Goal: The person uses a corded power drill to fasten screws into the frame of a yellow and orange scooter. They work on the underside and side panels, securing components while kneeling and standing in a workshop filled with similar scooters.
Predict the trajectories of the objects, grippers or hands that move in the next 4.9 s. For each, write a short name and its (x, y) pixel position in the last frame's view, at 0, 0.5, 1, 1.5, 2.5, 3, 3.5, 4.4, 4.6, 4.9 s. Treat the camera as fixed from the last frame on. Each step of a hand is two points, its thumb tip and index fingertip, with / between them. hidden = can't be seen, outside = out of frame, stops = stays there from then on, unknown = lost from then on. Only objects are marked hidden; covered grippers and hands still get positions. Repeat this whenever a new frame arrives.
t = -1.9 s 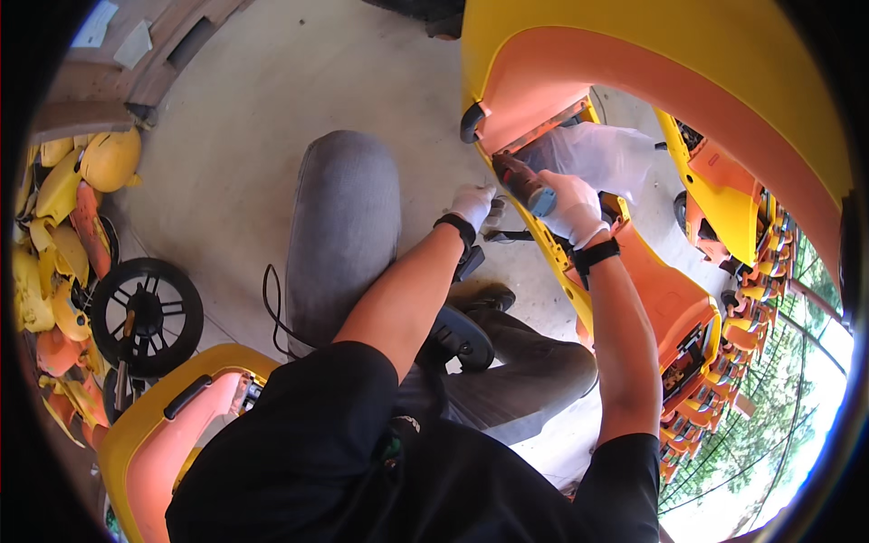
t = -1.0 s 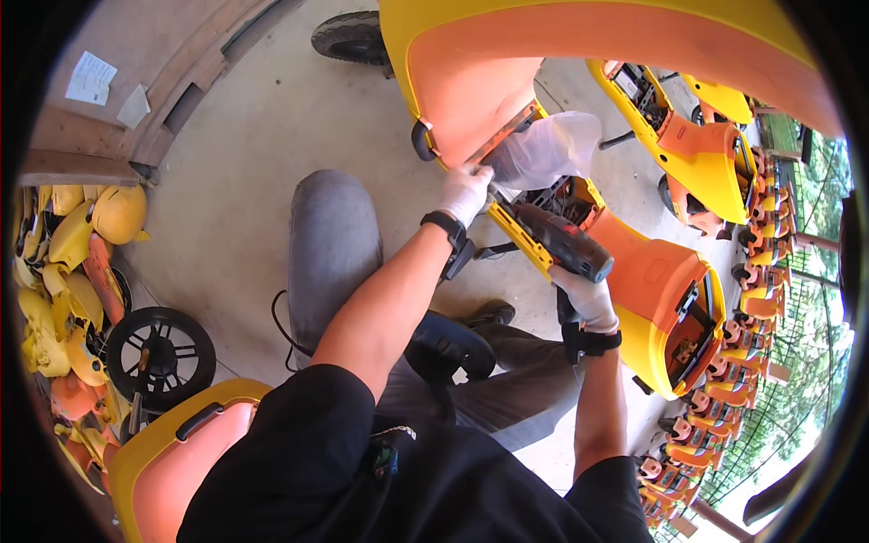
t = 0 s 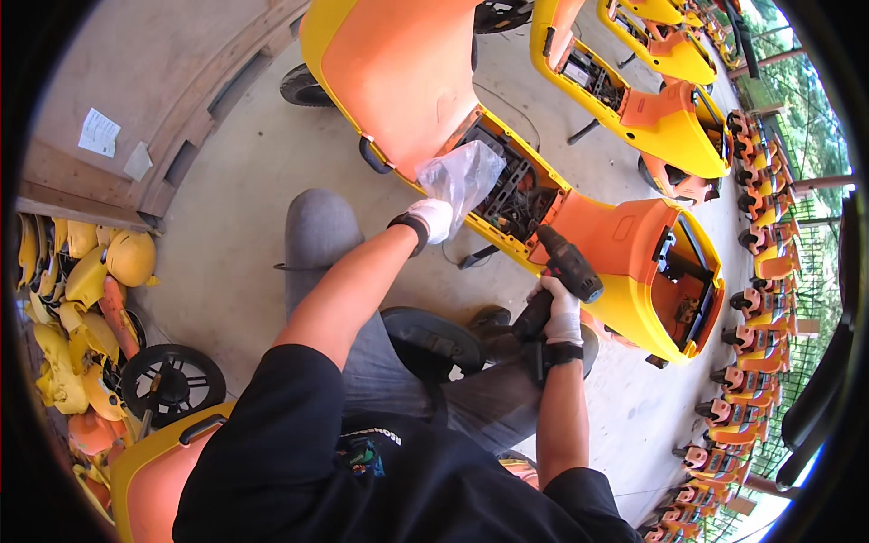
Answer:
dark power drill: (568, 271) (563, 264) (571, 251) (572, 233) (567, 240) (563, 242) (563, 237) (547, 146) (531, 165) (531, 164)
clear plastic bag of screws: (462, 176) (471, 147) stops
left hand: (441, 226)/(440, 225) (515, 195)/(504, 198) (499, 169)/(501, 173) (494, 162)/(501, 165) (497, 163)/(488, 180) (498, 168)/(490, 183) (497, 158)/(497, 179) (470, 161)/(463, 143) (470, 172)/(459, 156) (460, 169)/(447, 163)
right hand: (546, 278)/(544, 280) (542, 275)/(538, 276) (547, 269)/(548, 258) (546, 255)/(549, 238) (539, 262)/(544, 247) (535, 263)/(539, 246) (534, 260)/(538, 243) (531, 142)/(531, 142) (522, 132)/(522, 132) (517, 116)/(520, 116)

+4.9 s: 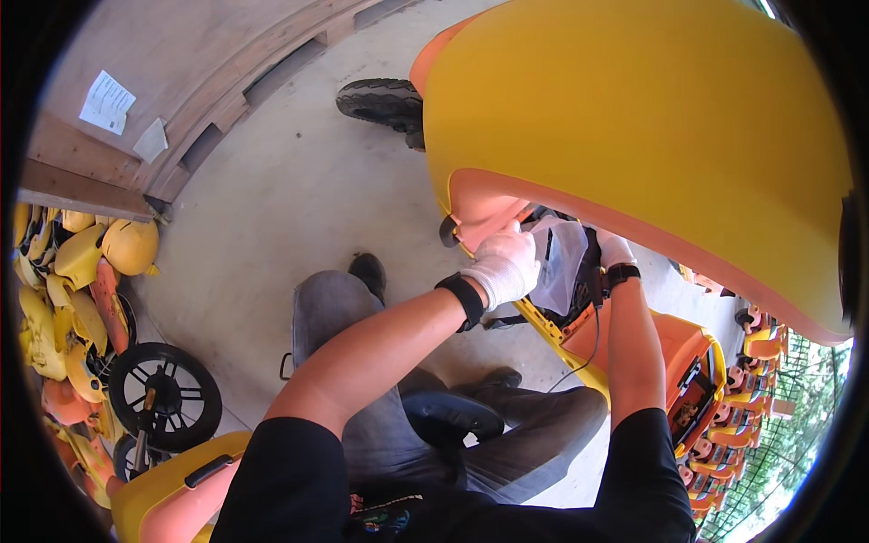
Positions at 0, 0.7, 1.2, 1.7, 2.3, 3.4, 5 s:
dark power drill: (591, 255) (595, 259) (614, 251) (618, 249) (616, 241) (617, 241) (657, 243)
left hand: (533, 262)/(517, 247) (534, 267)/(518, 257) (534, 273)/(520, 257) (540, 278)/(530, 266) (537, 285)/(530, 272) (541, 288)/(528, 277) (547, 277)/(535, 278)
right hand: (590, 202)/(592, 200) (598, 199)/(601, 195) (604, 192)/(607, 187) (602, 189)/(604, 183) (600, 182)/(601, 174) (599, 188)/(599, 178) (633, 211)/(631, 197)

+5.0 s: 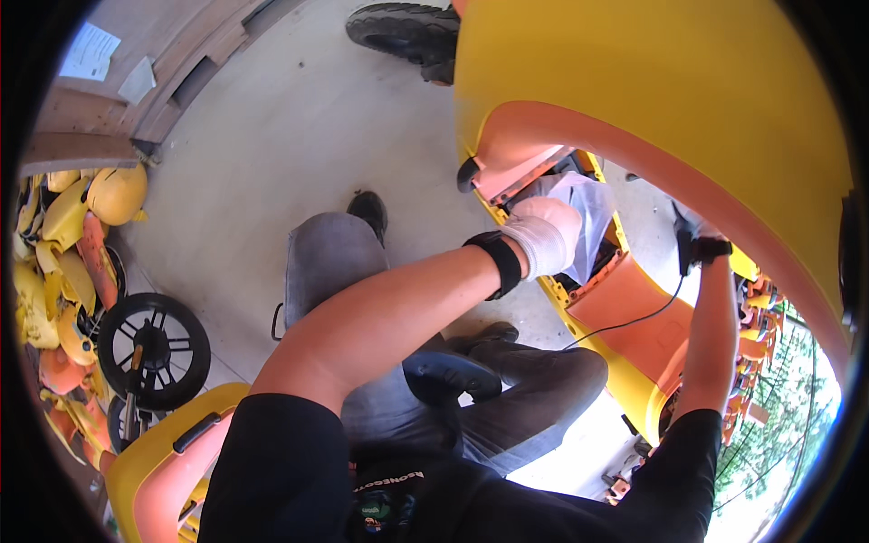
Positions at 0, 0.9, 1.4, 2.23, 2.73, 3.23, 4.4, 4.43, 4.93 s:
dark power drill: (683, 224) (623, 282) (643, 300) (648, 313) (634, 311) (609, 307) (640, 322) (640, 321) (633, 325)
clear plastic bag of screws: (585, 214) (585, 214) (591, 250) (559, 245) (552, 220) (536, 205) (571, 205) stops
left hand: (570, 239)/(555, 238) (571, 252)/(570, 246) (580, 227)/(574, 221) (571, 224)/(569, 215) (562, 221)/(563, 210) (551, 203)/(554, 195) (610, 249)/(607, 256) stops
right hand: (663, 186)/(663, 170) (603, 298)/(611, 279) (618, 305)/(634, 287) (628, 312)/(635, 298) (610, 315)/(621, 298) (588, 315)/(596, 298) (616, 338)/(617, 318) (614, 339)/(616, 318) (602, 342)/(610, 323)

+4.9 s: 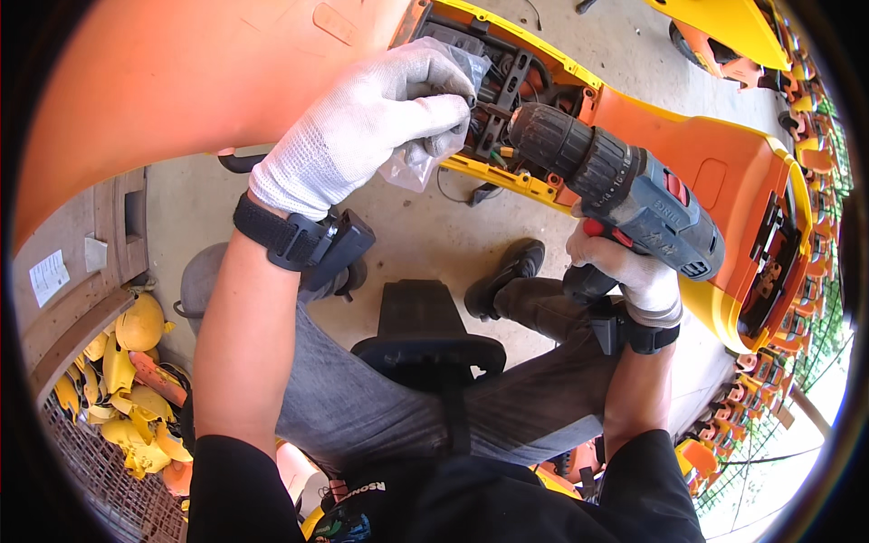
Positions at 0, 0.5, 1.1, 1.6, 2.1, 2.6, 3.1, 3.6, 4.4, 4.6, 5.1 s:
dark power drill: (633, 197) (634, 204) (635, 216) (640, 220) (649, 225) (662, 209) (640, 139) (623, 127) (618, 118) (622, 97) (609, 69)
left hand: (462, 104)/(473, 102) (463, 100)/(469, 114) (476, 101)/(470, 134) (509, 94)/(508, 113) (542, 94)/(544, 109) (522, 73)/(532, 94) (526, 103)/(540, 108) (521, 97)/(534, 104) (526, 96)/(539, 104) (525, 97)/(540, 104) (507, 87)/(525, 93)
right hand: (589, 247)/(591, 210) (590, 242)/(593, 216) (594, 241)/(598, 221) (593, 253)/(599, 226) (610, 252)/(616, 224) (622, 228)/(638, 199) (603, 153)/(605, 145) (590, 137)/(590, 137) (588, 123)/(588, 128) (592, 110)/(594, 115) (609, 85)/(619, 95)

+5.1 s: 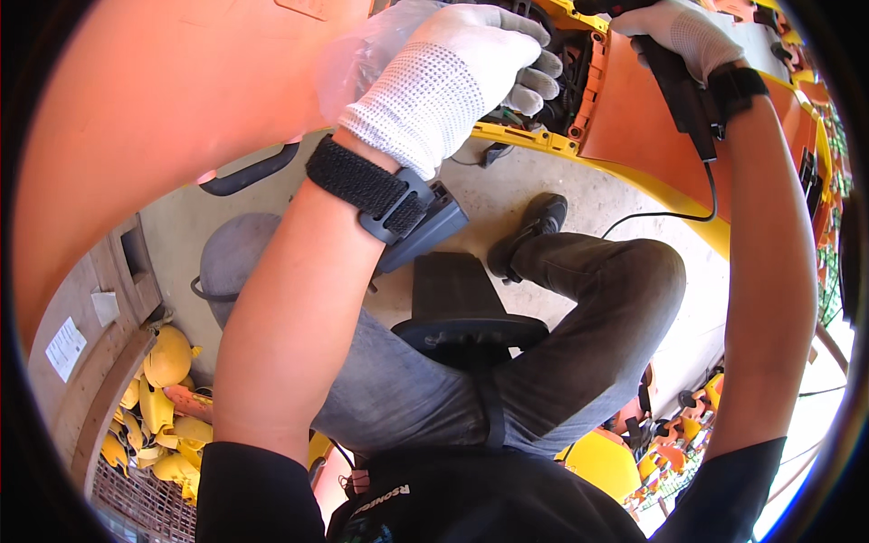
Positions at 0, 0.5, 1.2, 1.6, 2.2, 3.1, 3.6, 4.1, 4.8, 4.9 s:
dark power drill: (618, 11) (616, 12) (601, 13) (729, 64) (694, 176) (697, 182) (691, 200) (690, 202) (700, 192) (698, 192)
left hand: (525, 40)/(544, 44) (524, 45)/(535, 47) (531, 45)/(541, 41) (529, 41)/(536, 40) (548, 48)/(549, 73) (551, 52)/(548, 78) (557, 62)/(546, 93) (555, 65)/(544, 95) (534, 30)/(552, 72) (535, 36)/(554, 67)
right hand: (621, 28)/(632, 37) (628, 36)/(640, 45) (640, 25)/(648, 31) (681, 54)/(671, 48) (659, 228)/(655, 186) (662, 231)/(662, 189) (659, 238)/(654, 213) (657, 237)/(653, 223) (666, 237)/(669, 194) (664, 238)/(667, 195)

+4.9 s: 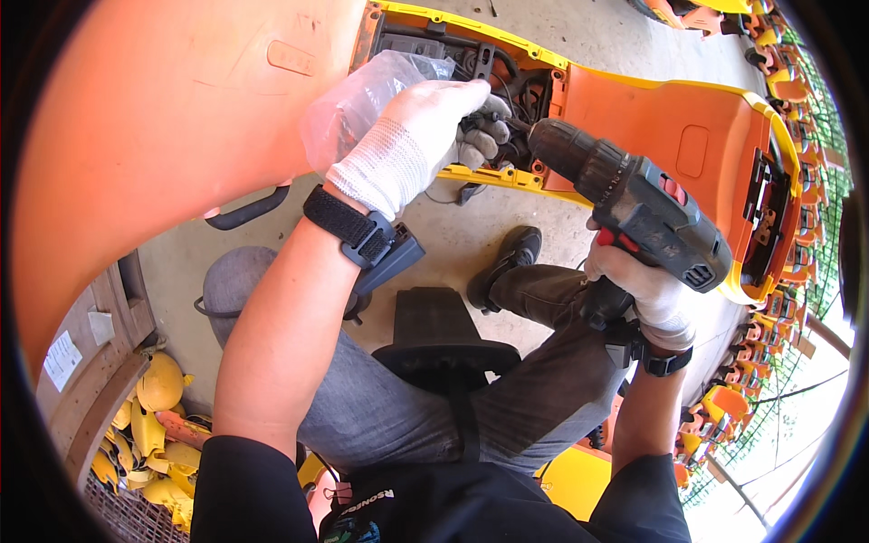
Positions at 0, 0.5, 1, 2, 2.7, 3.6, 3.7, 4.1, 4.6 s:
dark power drill: (642, 210) (642, 209) (645, 222) (671, 305) (668, 298) (665, 278) stops
left hand: (486, 87)/(505, 113) (496, 110)/(505, 114) (501, 108)/(504, 120) (560, 177)/(551, 196) (563, 169)/(554, 191) (551, 137)/(553, 161) (552, 137)/(553, 161) (543, 120)/(556, 162) (536, 140)/(557, 153)
right hand: (611, 256)/(613, 217) (607, 254)/(613, 211) (611, 260)/(615, 231) (639, 338)/(647, 318) (630, 339)/(620, 305) (624, 315)/(628, 274) (618, 319)/(626, 274) (627, 319)/(626, 277) (631, 317)/(632, 277)

